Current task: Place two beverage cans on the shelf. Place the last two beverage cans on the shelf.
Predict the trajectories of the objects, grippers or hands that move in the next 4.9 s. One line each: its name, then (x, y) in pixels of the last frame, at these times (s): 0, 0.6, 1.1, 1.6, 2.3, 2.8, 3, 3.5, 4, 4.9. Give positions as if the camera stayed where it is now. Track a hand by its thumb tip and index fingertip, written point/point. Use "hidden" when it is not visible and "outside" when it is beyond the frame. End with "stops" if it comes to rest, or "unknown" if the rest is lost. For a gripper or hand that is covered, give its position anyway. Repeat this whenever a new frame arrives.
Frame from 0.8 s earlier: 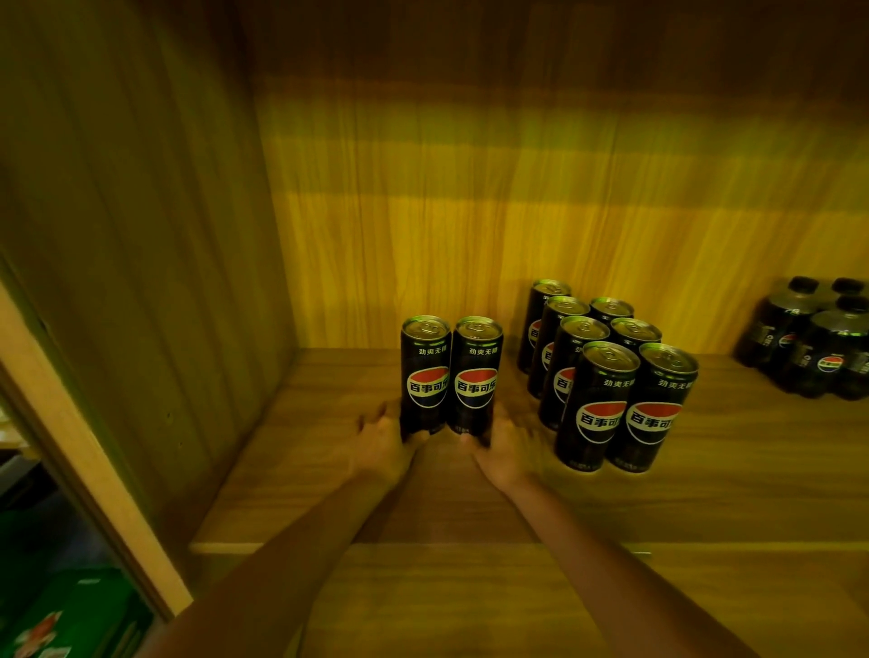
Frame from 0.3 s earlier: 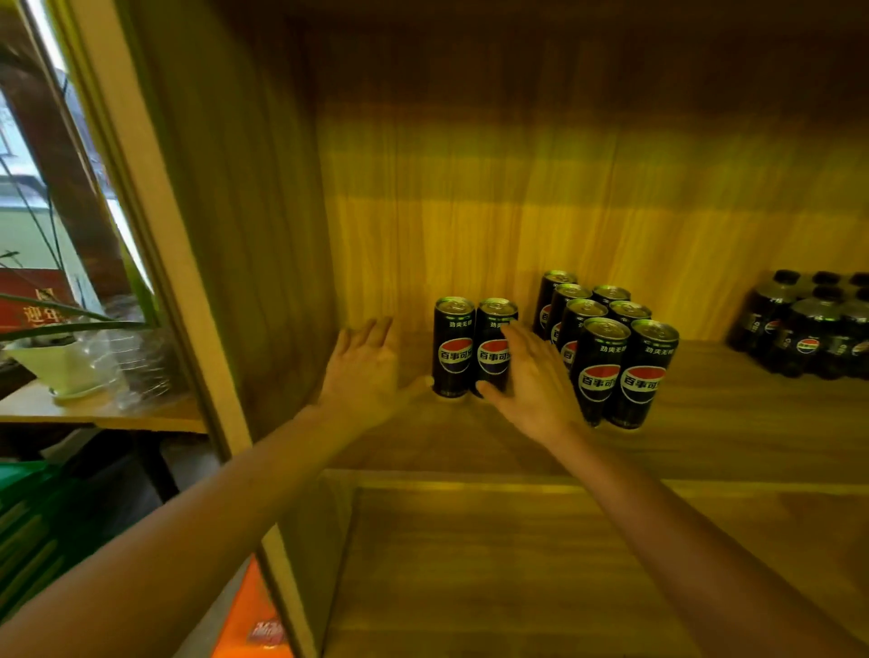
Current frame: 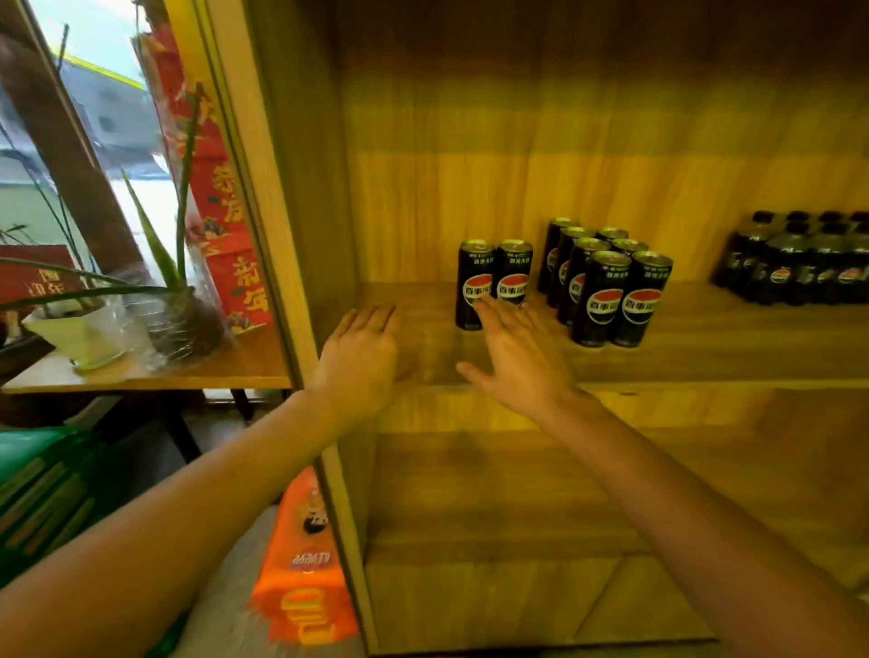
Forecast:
black Pepsi can: hidden outside outside outside outside (298, 656) (304, 602) (472, 330) (517, 264) (490, 287)
black Pepsi can: hidden outside outside outside outside (397, 630) (425, 580) (555, 333) (552, 266) (528, 285)
left hand: (430, 365)/(402, 296) (321, 578)/(299, 504) outside outside outside (379, 586)/(358, 478) (403, 510)/(381, 414) (494, 325)/(473, 268) (512, 287)/(490, 245) (484, 342)/(456, 326)
right hand: (453, 358)/(475, 292) (355, 596)/(374, 514) outside outside outside (423, 571)/(454, 490) (455, 498)/(496, 428) (523, 321)/(543, 285) (507, 287)/(516, 262) (507, 341)/(525, 331)

